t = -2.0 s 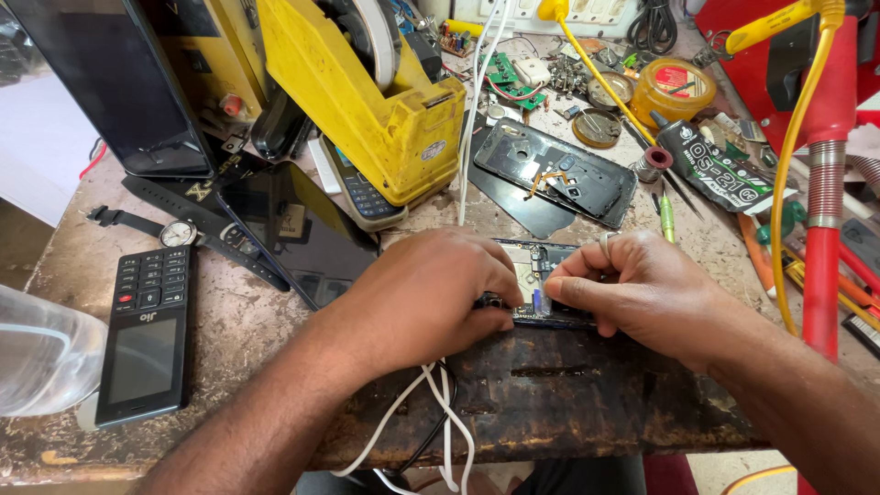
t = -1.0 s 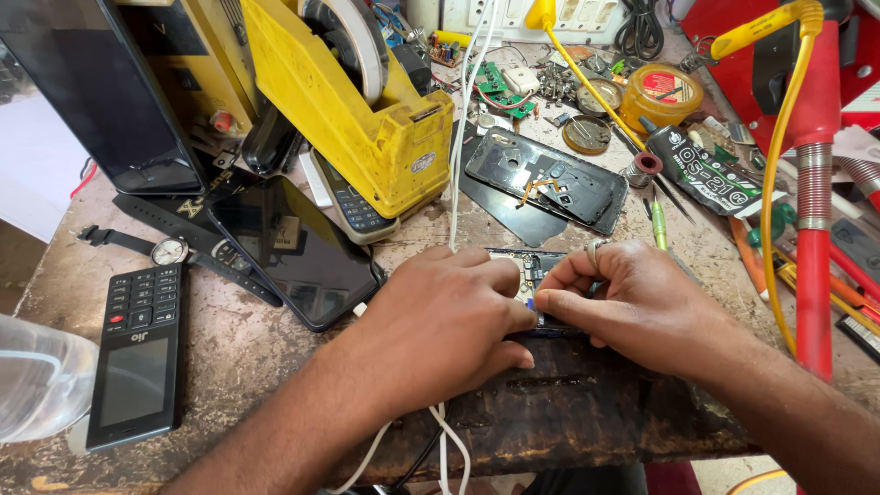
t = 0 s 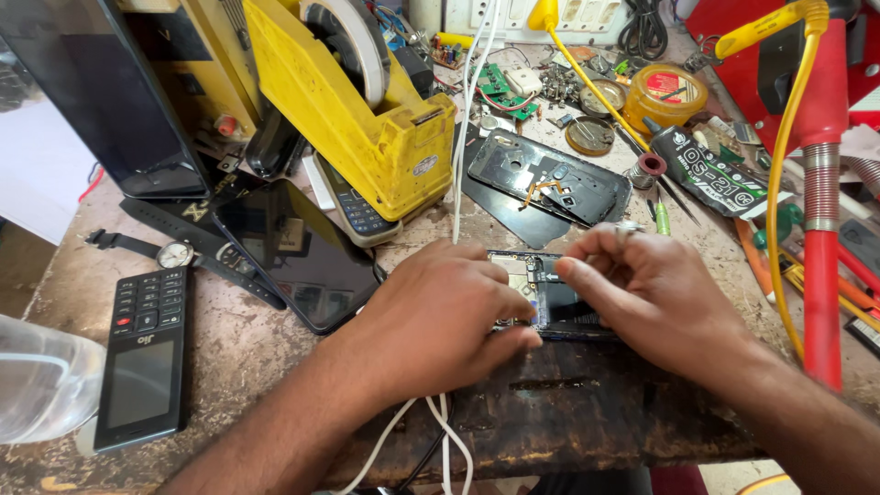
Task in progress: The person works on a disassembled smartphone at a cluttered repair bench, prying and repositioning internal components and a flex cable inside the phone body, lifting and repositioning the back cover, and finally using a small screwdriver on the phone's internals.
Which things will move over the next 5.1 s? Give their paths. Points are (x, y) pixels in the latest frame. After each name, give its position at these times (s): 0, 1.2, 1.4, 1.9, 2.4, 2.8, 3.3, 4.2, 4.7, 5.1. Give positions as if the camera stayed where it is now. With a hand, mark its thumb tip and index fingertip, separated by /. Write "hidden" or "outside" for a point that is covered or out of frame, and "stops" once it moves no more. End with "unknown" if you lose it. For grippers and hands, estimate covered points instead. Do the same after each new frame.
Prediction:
opened blue smartphone: (553, 294) (572, 303) stops
small piece of clear tape: hidden hidden hidden (416, 97) (426, 123) (430, 125) (491, 135) (542, 207) (547, 250) (555, 223)
left hand: (528, 350)/(521, 324) (429, 179)/(379, 119) (422, 169)/(371, 94) (421, 167)/(380, 95) (418, 166)/(403, 97) (420, 164)/(418, 106) (423, 158)/(410, 102) (527, 241)/(521, 244) (524, 289)/(519, 270) (506, 258)/(504, 223)
right hand: (560, 265)/(564, 266) (490, 101)/(483, 113) (414, 95)/(431, 109) (428, 90)/(441, 98) (438, 118)/(462, 119) (436, 127)/(448, 139) (516, 120)/(500, 134) (596, 199)/(565, 192) (571, 252)/(546, 212) (571, 227)/(564, 191)

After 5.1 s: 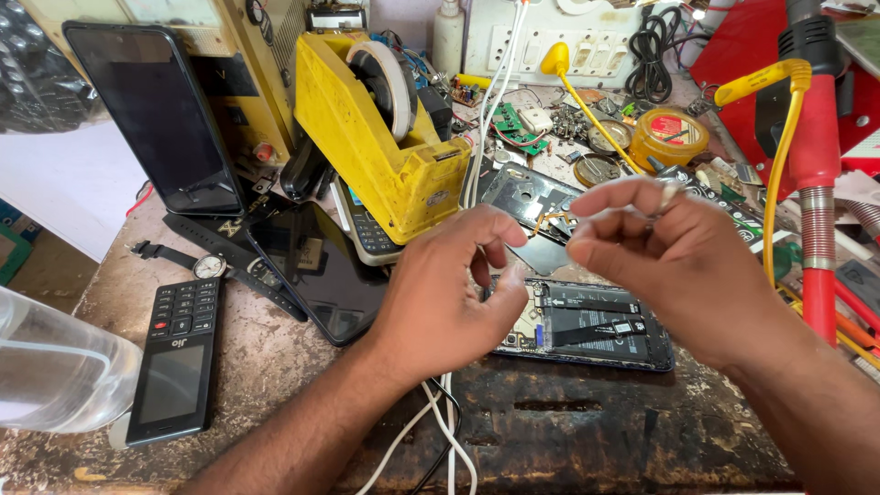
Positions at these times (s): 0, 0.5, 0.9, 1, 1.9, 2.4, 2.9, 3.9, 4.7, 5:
opened blue smartphone: (580, 323) (580, 323) (580, 323) (580, 323) (580, 323) (558, 318) stops
small piece of clear tape: (564, 252) (545, 259) (555, 295) (554, 291) (551, 329) (552, 332) (551, 331) (547, 332) hidden hidden
left hand: (516, 282)/(515, 249) (537, 267)/(536, 266) (546, 306)/(537, 296) (544, 308)/(538, 299) (518, 328)/(520, 318) (517, 370)/(523, 339) (510, 372)/(522, 340) (514, 382)/(538, 350) (522, 390)/(536, 356) (521, 386)/(534, 358)
right hand: (579, 256)/(573, 222) (581, 253)/(571, 229) (568, 293)/(567, 284) (572, 296)/(573, 285) (563, 320)/(567, 335) (559, 316)/(568, 338) (555, 314)/(566, 335) (547, 323)/(555, 335) (540, 330)/(563, 330) (542, 329)/(564, 310)

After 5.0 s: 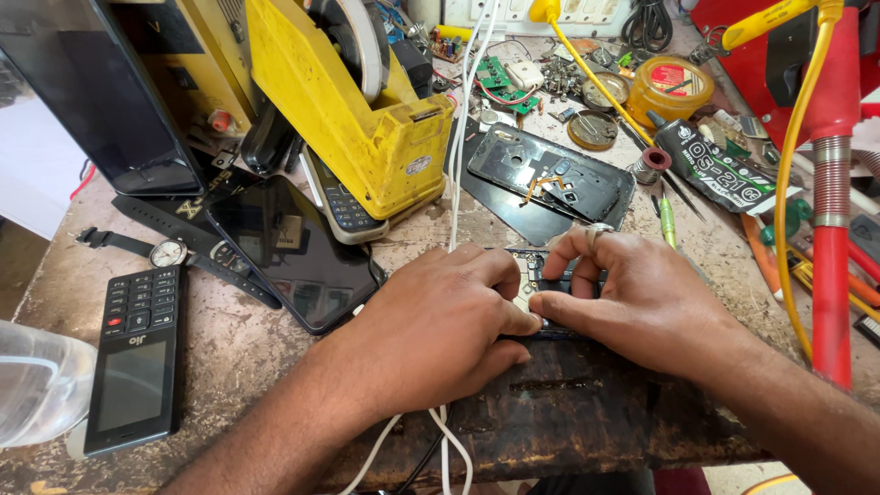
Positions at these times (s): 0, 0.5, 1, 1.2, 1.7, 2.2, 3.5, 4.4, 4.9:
opened blue smartphone: (547, 292) (564, 295) stops
left hand: (516, 363)/(528, 334) (503, 319)/(530, 302) (488, 312)/(538, 303) (482, 307)/(536, 299) (495, 314)/(532, 304) (524, 347)/(509, 291) (518, 358)/(507, 300) (518, 358)/(506, 302) (514, 354)/(524, 295)
right hand: (535, 302)/(558, 281) (554, 266)/(561, 264) (559, 336)/(544, 311) (564, 336)/(539, 313) (569, 344)/(541, 312) (575, 331)/(541, 297) (588, 338)/(539, 304) (586, 327)/(539, 300) (588, 343)/(542, 312)

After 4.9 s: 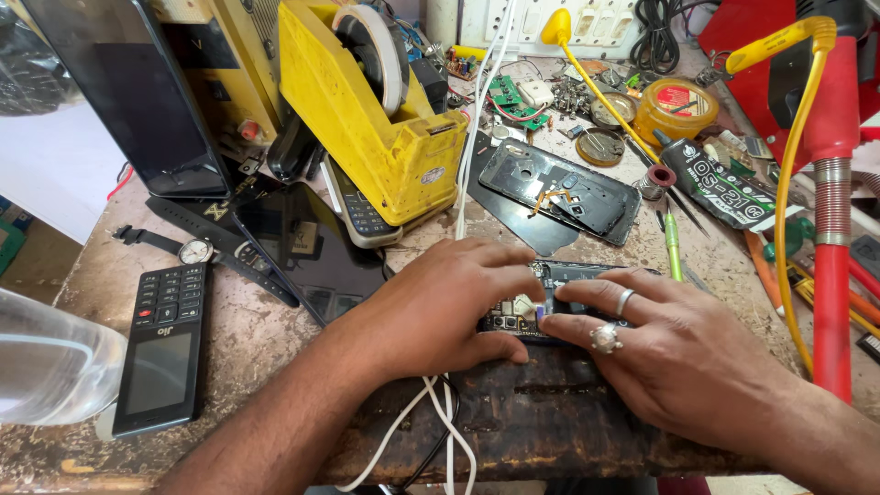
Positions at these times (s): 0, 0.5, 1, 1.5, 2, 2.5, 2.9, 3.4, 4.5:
left hand: (520, 361)/(531, 303) (515, 356)/(530, 312) (528, 352)/(530, 317) (515, 361)/(536, 314) (525, 383)/(530, 313) (539, 394)/(527, 304) (538, 400)/(522, 312) (528, 405)/(524, 314) (527, 409)/(531, 321)
right hand: (594, 353)/(549, 322) (607, 338)/(566, 306) (601, 331)/(567, 308) (598, 331)/(563, 304) (593, 333)/(563, 309) (587, 332)/(560, 308) (581, 333)/(555, 303) (583, 332)/(554, 307) (575, 346)/(549, 324)

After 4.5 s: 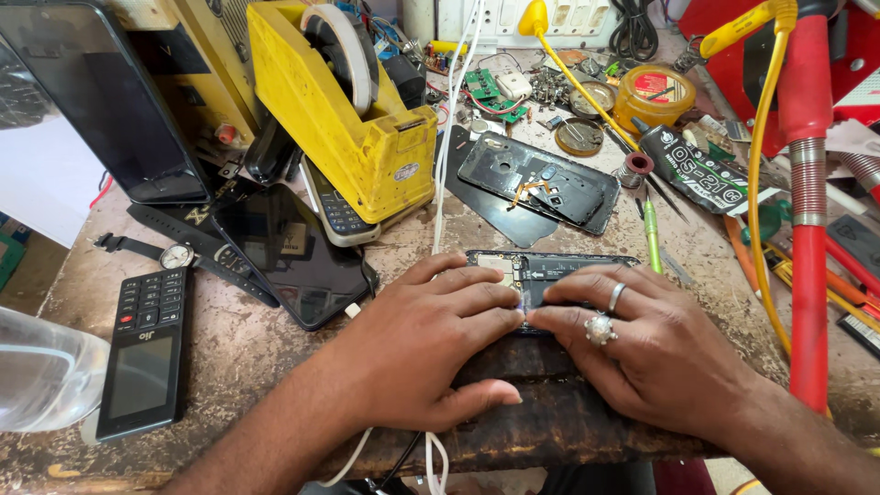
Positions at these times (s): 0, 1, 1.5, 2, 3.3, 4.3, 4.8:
opened blue smartphone: (550, 292) (555, 295) (552, 294) (581, 237) (544, 230) (538, 231) (515, 213)
left hand: (514, 401)/(517, 314) (520, 427)/(519, 314) (492, 350)/(489, 239) (512, 249)/(457, 100) (506, 146)/(515, 129) (463, 137)/(493, 126) (434, 115)/(466, 105)
right hand: (561, 337)/(535, 316) (621, 280)/(600, 259) (574, 357)/(564, 265) (624, 268)/(571, 214) (599, 197)/(504, 219) (553, 279)/(536, 228) (580, 293)/(526, 210)

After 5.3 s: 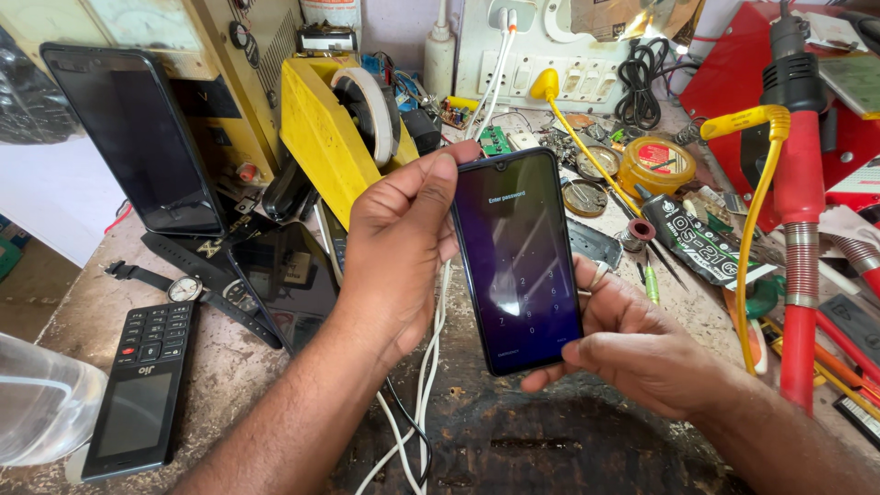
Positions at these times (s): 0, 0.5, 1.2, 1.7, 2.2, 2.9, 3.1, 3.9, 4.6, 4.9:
opened blue smartphone: (517, 261) (528, 257) (533, 263) (526, 269) (529, 264) (549, 361) (553, 349) (561, 358) stops
black inner cover with orange flex cable: (591, 243) (591, 243) (591, 243) (591, 243) (591, 243) (591, 243) (591, 243) (569, 252) (561, 234) (532, 230)
left hand: (447, 163)/(479, 153) (463, 173)/(490, 150) (455, 168)/(507, 164) (405, 150)/(520, 158) (414, 154)/(513, 164) (522, 213)/(523, 226) (526, 259)/(520, 239) (523, 278)/(504, 243) (522, 236)/(510, 194) (527, 244)/(533, 221)
right hand: (571, 348)/(530, 271) (540, 371)/(530, 267) (600, 262)/(534, 286) (594, 268)/(527, 287) (600, 266)/(538, 285) (571, 408)/(574, 350) (570, 402)/(580, 343) (562, 274)/(578, 218) (570, 273)/(578, 193) (561, 281)/(557, 177)

